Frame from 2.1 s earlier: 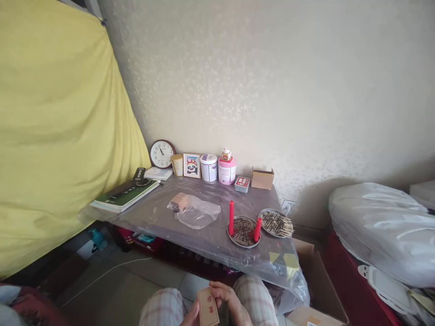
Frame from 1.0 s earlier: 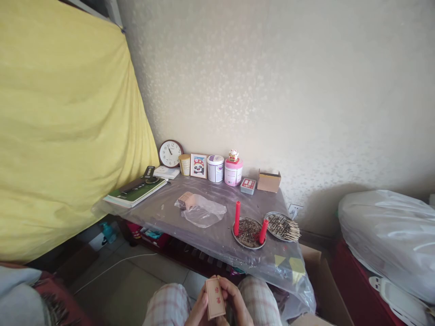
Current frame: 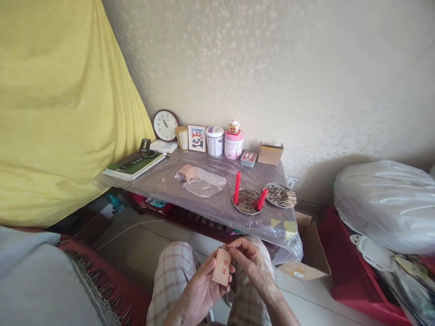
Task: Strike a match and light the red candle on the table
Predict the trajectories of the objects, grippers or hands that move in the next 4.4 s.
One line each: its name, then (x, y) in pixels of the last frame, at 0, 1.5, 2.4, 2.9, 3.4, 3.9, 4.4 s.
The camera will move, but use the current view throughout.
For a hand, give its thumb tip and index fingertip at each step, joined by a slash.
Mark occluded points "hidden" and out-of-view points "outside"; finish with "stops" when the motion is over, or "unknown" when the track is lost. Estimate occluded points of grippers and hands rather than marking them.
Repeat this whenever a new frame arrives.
tan matchbox with red print: (222, 266) (219, 276) (219, 269) (223, 263) (223, 267) (220, 259) (218, 251)
wooden matchstick: hidden hidden (229, 252) (229, 248) (231, 245) (234, 235) (231, 230)
left hand: (217, 257)/(225, 252) (216, 262)/(224, 267) (214, 256)/(224, 250) (217, 253)/(225, 244) (216, 257)/(225, 246) (214, 251)/(221, 237) (212, 245)/(216, 232)
right hand: (229, 245)/(229, 253) (228, 260)/(231, 267) (231, 252)/(228, 248) (232, 245)/(232, 249) (237, 239)/(236, 241) (247, 240)/(246, 235) (228, 275)/(232, 236)

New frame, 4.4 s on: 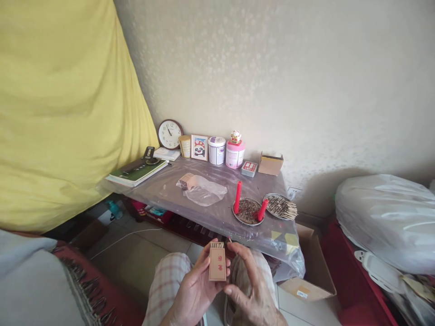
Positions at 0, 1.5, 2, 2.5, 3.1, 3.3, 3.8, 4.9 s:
tan matchbox with red print: (217, 263) (222, 268) (220, 264) (217, 261) (224, 253) (226, 252) (233, 248) (229, 242)
wooden matchstick: (230, 241) (230, 248) (234, 249) (241, 252) (243, 245) (240, 248) (246, 249) (252, 236)
right hand: (227, 289)/(231, 247) (225, 287)/(231, 256) (243, 270)/(238, 253) (249, 256)/(245, 252) (251, 249)/(249, 244) (244, 256)/(239, 253) (250, 258)/(242, 252) (257, 243)/(254, 240)

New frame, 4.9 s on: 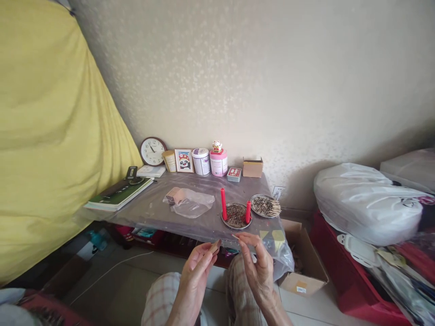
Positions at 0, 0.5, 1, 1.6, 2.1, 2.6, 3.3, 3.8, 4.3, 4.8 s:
tan matchbox with red print: (215, 247) (214, 244) (209, 252) (205, 254) stops
wooden matchstick: (236, 237) (238, 232) (240, 227) (250, 219) (252, 217) (255, 210) (255, 203) stops
left hand: (210, 250)/(213, 245) (209, 249)/(213, 243) (205, 251)/(208, 248) (198, 257)/(199, 253) (195, 258)/(199, 254) stops
right hand: (241, 243)/(237, 241) (237, 247)/(228, 245) (247, 231)/(244, 230) (253, 225)/(250, 226) (258, 220)/(256, 221) (261, 213)/(260, 214) (259, 204)/(259, 205) stops

